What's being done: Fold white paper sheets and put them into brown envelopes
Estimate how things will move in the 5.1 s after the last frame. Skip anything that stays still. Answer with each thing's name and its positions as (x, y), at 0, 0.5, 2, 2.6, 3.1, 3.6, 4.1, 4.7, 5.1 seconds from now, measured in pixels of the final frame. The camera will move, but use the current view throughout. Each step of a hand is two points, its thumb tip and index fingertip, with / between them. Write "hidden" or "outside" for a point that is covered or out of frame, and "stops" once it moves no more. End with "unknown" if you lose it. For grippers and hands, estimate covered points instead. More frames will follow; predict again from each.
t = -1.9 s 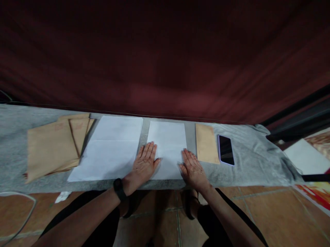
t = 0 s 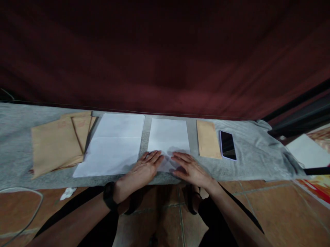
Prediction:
white paper sheet: (169, 145) (183, 131) (170, 141) (172, 145) (172, 144) (174, 138) (172, 138) (172, 140) (172, 142)
left hand: (154, 167)/(165, 159) (149, 137)/(138, 124) (158, 134)/(157, 123) (154, 164)/(166, 159) (156, 156)/(157, 159) (156, 142)/(156, 144) (154, 141)/(152, 145) (153, 142)/(153, 141) (153, 143)/(152, 137)
right hand: (175, 173)/(170, 159) (205, 146)/(202, 144) (185, 160)/(184, 161) (195, 183)/(185, 178) (199, 167)/(192, 154) (192, 149)/(191, 152) (190, 148)/(191, 144) (191, 150)/(191, 140) (190, 151)/(189, 144)

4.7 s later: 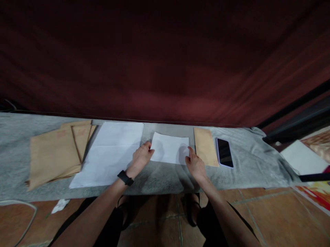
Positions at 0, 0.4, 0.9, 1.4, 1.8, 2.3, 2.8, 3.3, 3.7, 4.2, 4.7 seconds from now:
left hand: (152, 150)/(151, 149) (151, 151)/(150, 145) (169, 155)/(171, 142) (163, 152)/(162, 141) (160, 152)/(156, 141) (170, 161)/(173, 150) (171, 163)/(170, 150) (171, 162)/(170, 150) (171, 162)/(170, 150) (163, 154)/(161, 143) (167, 146)/(168, 137)
right hand: (188, 158)/(189, 148) (188, 159)/(187, 152) (172, 148)/(172, 141) (171, 154)/(174, 144) (177, 154)/(182, 145) (171, 157)/(172, 147) (177, 157)/(179, 146) (172, 155)/(173, 145) (173, 155)/(174, 145) (172, 154)/(174, 145) (171, 147)/(171, 140)

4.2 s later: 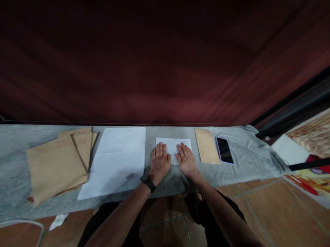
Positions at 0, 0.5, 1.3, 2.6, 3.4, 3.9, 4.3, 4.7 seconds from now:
left hand: (168, 157)/(166, 146) (171, 148)/(171, 140) (171, 153)/(170, 142) (173, 162)/(173, 151) (175, 162)/(174, 151) (176, 162)/(176, 152) (173, 160)/(174, 149) (167, 156)/(162, 146)
right hand: (177, 156)/(178, 147) (176, 149)/(174, 142) (180, 152)/(180, 143) (179, 161)/(178, 151) (180, 161)/(180, 151) (185, 159)/(186, 149) (179, 159)/(179, 149) (185, 157)/(187, 147)

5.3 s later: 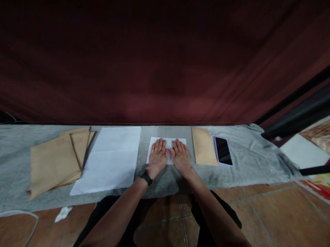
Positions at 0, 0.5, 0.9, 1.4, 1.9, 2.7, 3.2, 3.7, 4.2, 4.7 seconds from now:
left hand: (165, 151)/(165, 141) (160, 149)/(156, 140) (167, 155)/(167, 144) (162, 154)/(159, 144) (157, 156)/(154, 145) (162, 162)/(161, 150) (158, 161)/(156, 150) (171, 167)/(172, 156) (163, 162)/(165, 150) (160, 162)/(158, 150)
right hand: (172, 150)/(173, 142) (177, 149)/(182, 141) (171, 153)/(172, 144) (176, 154)/(179, 144) (178, 154)/(182, 145) (175, 162)/(177, 150) (177, 163)/(180, 151) (180, 149)/(179, 142) (165, 155)/(165, 147) (174, 159)/(178, 148)

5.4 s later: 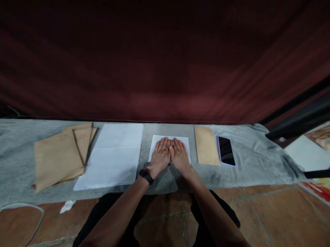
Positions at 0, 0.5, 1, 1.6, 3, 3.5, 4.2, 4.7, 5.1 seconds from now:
left hand: (168, 151)/(169, 141) (161, 148)/(159, 138) (173, 156)/(173, 146) (171, 160)/(172, 145) (154, 156)/(155, 144) (168, 163)/(170, 152) (159, 163)/(156, 150) (167, 151)/(167, 141) (161, 149)/(158, 139)
right hand: (171, 148)/(172, 141) (180, 147)/(183, 139) (181, 142)/(181, 136) (187, 141)/(187, 143) (187, 150)/(189, 143) (170, 161)/(170, 150) (179, 163)/(184, 152) (171, 149)/(171, 141) (176, 148)/(180, 140)

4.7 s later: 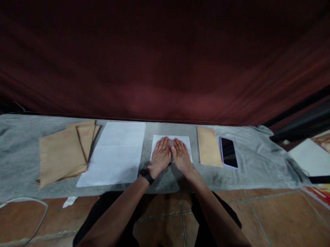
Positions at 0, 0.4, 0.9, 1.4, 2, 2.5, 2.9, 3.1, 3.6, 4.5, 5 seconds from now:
left hand: (168, 150)/(169, 141) (163, 148)/(160, 138) (171, 150)/(173, 140) (164, 147)/(163, 137) (169, 154)/(167, 144) (168, 157)/(168, 147) (165, 157)/(166, 147) (162, 155)/(163, 145) (175, 185)/(176, 161) (174, 178)/(174, 163) (167, 178)/(172, 168)
right hand: (173, 148)/(173, 141) (177, 148)/(182, 140) (175, 148)/(174, 140) (182, 149)/(184, 139) (178, 156)/(181, 145) (177, 141)/(175, 134) (174, 139)/(173, 135) (179, 141)/(179, 142) (184, 150)/(184, 152) (182, 170)/(183, 156) (183, 175)/(183, 159)

